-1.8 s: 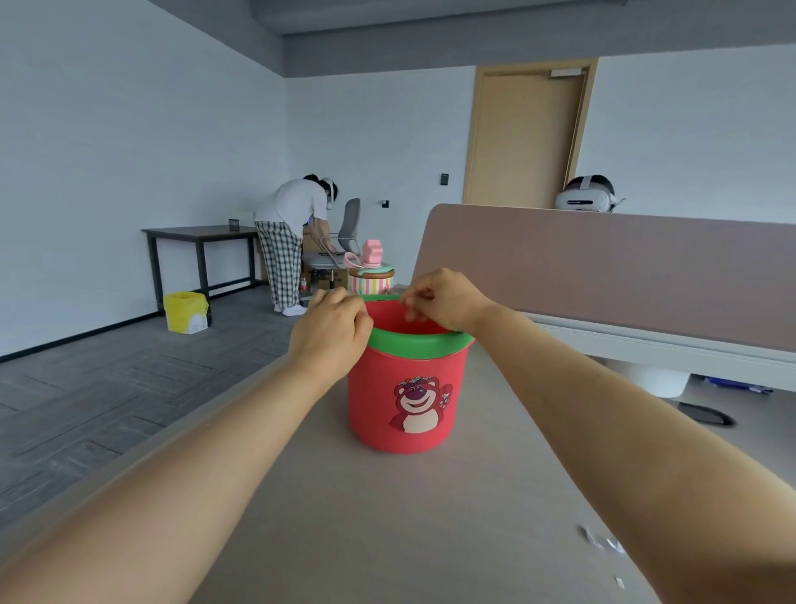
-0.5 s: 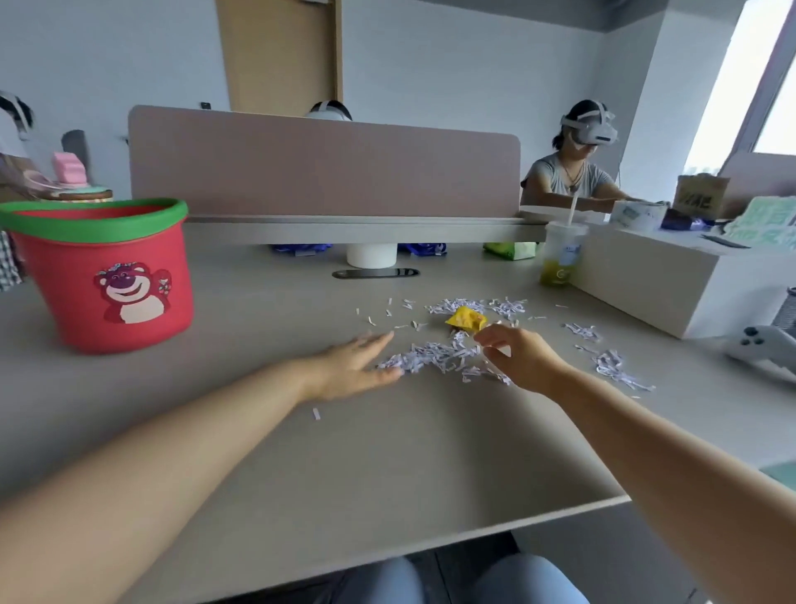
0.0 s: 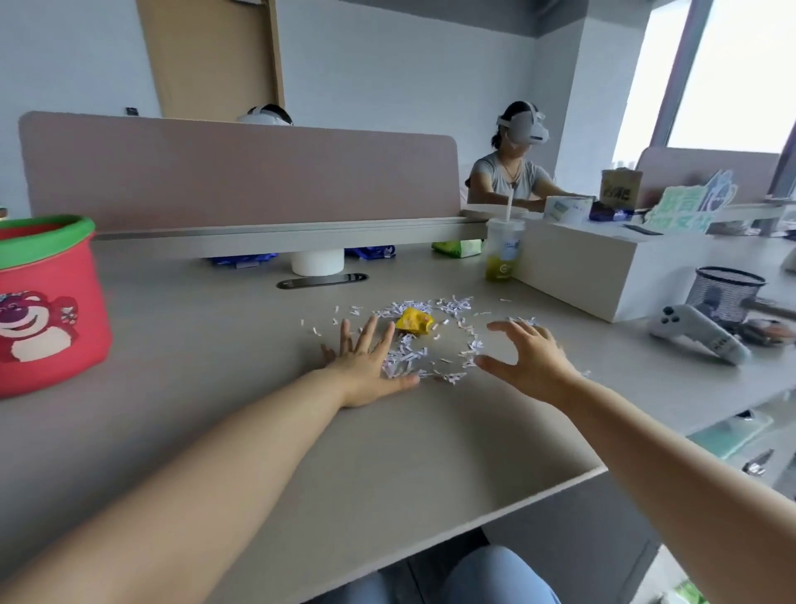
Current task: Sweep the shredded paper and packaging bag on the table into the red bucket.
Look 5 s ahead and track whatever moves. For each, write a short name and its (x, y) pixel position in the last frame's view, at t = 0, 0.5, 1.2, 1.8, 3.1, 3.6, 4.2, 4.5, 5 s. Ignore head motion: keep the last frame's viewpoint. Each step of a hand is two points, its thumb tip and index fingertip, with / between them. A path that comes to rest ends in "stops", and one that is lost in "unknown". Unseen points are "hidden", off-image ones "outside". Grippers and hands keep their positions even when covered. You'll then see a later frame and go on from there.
yellow packaging bag: (414, 323) (418, 314) (366, 317) (381, 350) (93, 196) hidden hidden hidden hidden
white shredded paper: (408, 352) (443, 308) (398, 308) (415, 330) (167, 198) (45, 163) outside (37, 219) (166, 302)
left hand: (417, 381)/(393, 323) (435, 351)/(431, 310) (378, 338)/(359, 335) (393, 372)/(393, 345) (88, 177)/(76, 211) (37, 197)/(28, 248) outside outside outside
right hand: (474, 358)/(488, 322) (472, 354)/(496, 302) (406, 339)/(395, 312) (450, 390)/(429, 320) (165, 201)/(185, 222) (45, 144)/(68, 177) outside outside outside

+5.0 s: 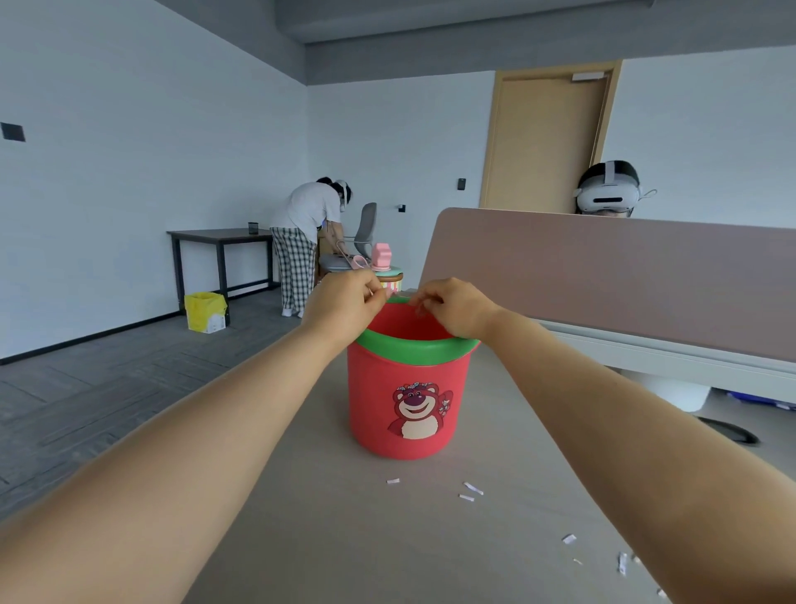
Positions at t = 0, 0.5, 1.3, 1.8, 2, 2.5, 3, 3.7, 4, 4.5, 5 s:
white shredded paper: (545, 441) (641, 578) outside outside outside outside outside outside outside outside (784, 597)
left hand: (389, 288)/(380, 297) (436, 465)/(425, 446) outside/(725, 545) outside/(756, 485) outside/(787, 493) (787, 524)/(793, 489) (789, 554)/outside (767, 581)/outside outside/(750, 573) outside/(767, 573) (784, 588)/(741, 560)
right hand: (425, 299)/(411, 310) (513, 400)/(503, 377) outside outside outside outside outside outside outside outside outside/(793, 577)

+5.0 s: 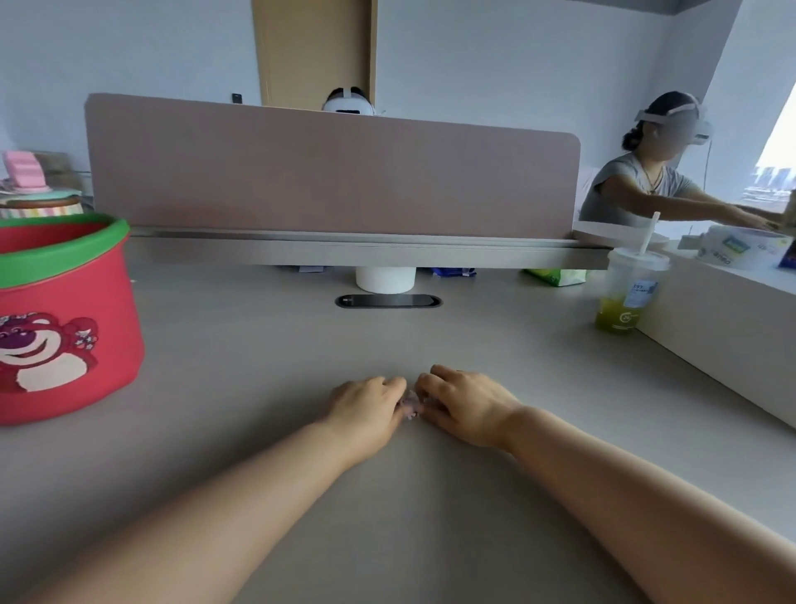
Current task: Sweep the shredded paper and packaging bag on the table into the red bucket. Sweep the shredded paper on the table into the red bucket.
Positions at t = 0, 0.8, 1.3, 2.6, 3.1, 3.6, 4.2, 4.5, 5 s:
white shredded paper: (412, 405) (166, 255) (23, 170) hidden (390, 421) (414, 427) (382, 432) (388, 437) (388, 437)
left hand: (408, 399)/(392, 390) (159, 242)/(146, 250) (24, 197)/(17, 242) outside (330, 365)/(328, 341) (395, 433)/(405, 394) (360, 435)/(389, 405) (361, 440)/(360, 398) (358, 461)/(355, 405)
right hand: (415, 404)/(420, 389) (202, 250)/(221, 274) (25, 152)/(66, 180) (49, 185)/(23, 193) (398, 337)/(376, 336) (469, 414)/(434, 404) (398, 401)/(395, 365) (455, 390)/(419, 366) (435, 452)/(428, 408)

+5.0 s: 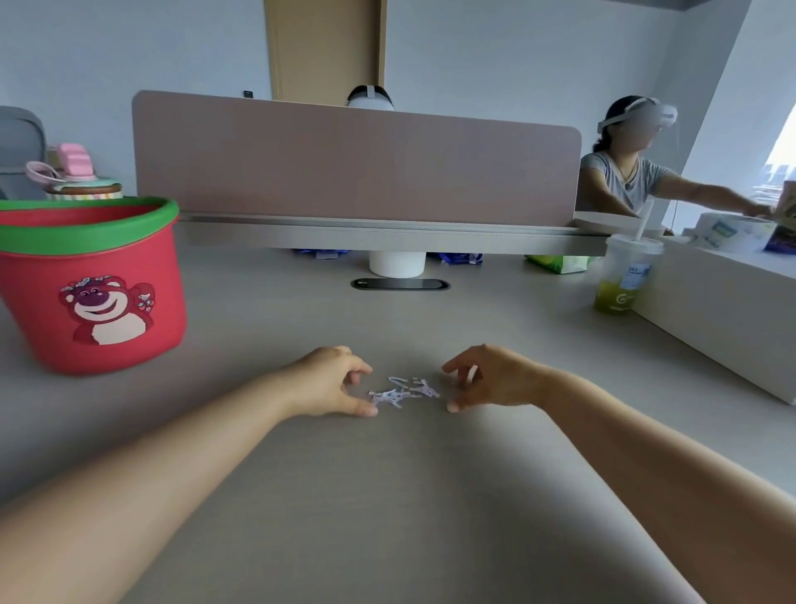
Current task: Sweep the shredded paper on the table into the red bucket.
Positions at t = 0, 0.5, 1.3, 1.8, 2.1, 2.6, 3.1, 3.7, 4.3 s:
white shredded paper: (404, 392) (395, 382) (382, 389) (163, 226) (31, 170) (230, 293) (383, 387) (411, 390) (398, 394)
left hand: (379, 410)/(375, 366) (389, 374)/(382, 370) (371, 374)/(364, 375) (162, 225)/(154, 230) (41, 180)/(46, 191) (52, 204)/(38, 206) (249, 232)/(251, 225) (370, 401)/(381, 387) (387, 392)/(390, 378)
right hand: (445, 405)/(439, 370) (397, 384)/(394, 369) (392, 370)/(403, 372) (202, 220)/(216, 229) (88, 160)/(103, 174) (95, 198)/(113, 205) (293, 235)/(280, 229) (431, 402)/(414, 379) (401, 394)/(401, 387)

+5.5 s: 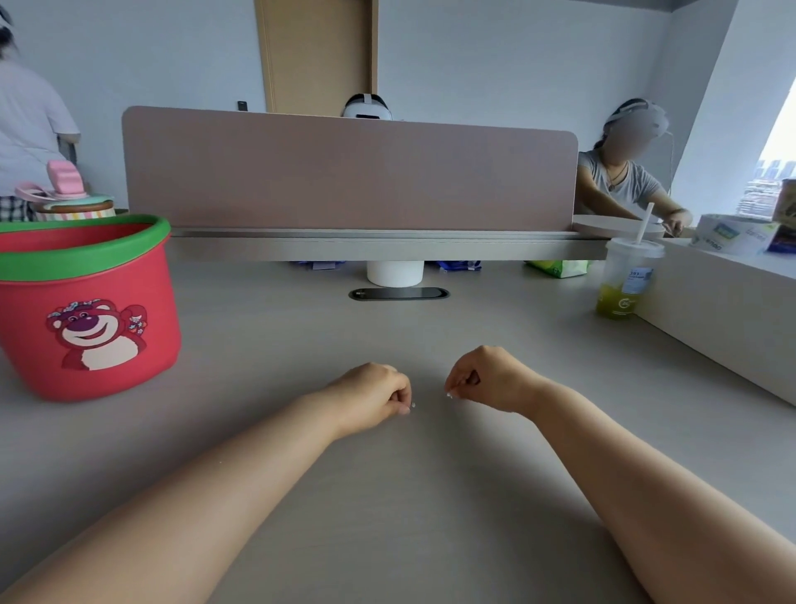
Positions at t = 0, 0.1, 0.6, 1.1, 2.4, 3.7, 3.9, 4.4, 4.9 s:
white shredded paper: (429, 400) (415, 405) (399, 406) (400, 403) hidden hidden hidden hidden hidden
left hand: (409, 401)/(406, 402) (409, 399)/(404, 401) (383, 390)/(377, 389) (400, 398)/(394, 393) (237, 281)/(236, 290) (53, 222)/(36, 236) (85, 215)/(83, 199) (311, 396)/(311, 372) (309, 393)/(311, 372)
right hand: (452, 392)/(445, 388) (453, 393)/(444, 391) (425, 393)/(414, 397) (421, 395)/(408, 400) (300, 302)/(298, 312) (115, 225)/(101, 224) (164, 225)/(158, 224) (361, 381)/(356, 378) (347, 399)/(349, 397)

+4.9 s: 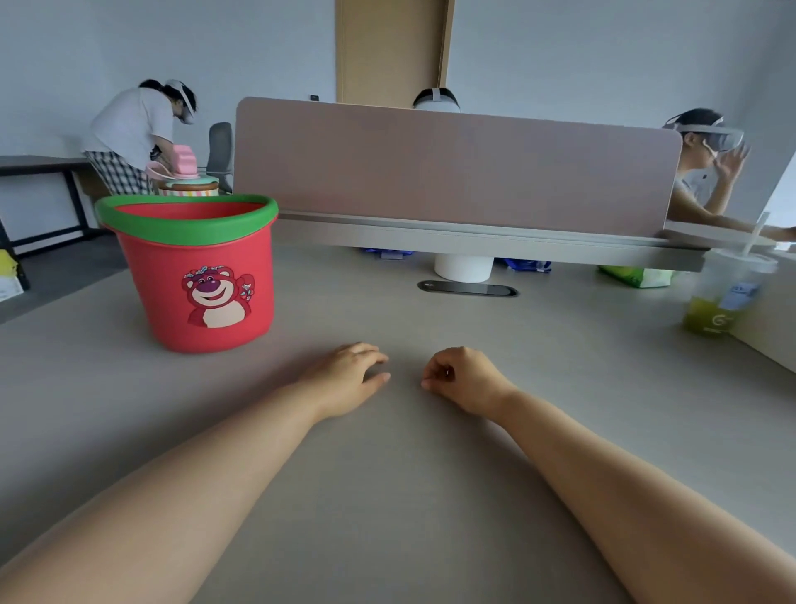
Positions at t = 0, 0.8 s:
left hand: (388, 371)/(389, 352) (215, 385)/(221, 384)
right hand: (424, 381)/(425, 380) (252, 207)/(246, 215)

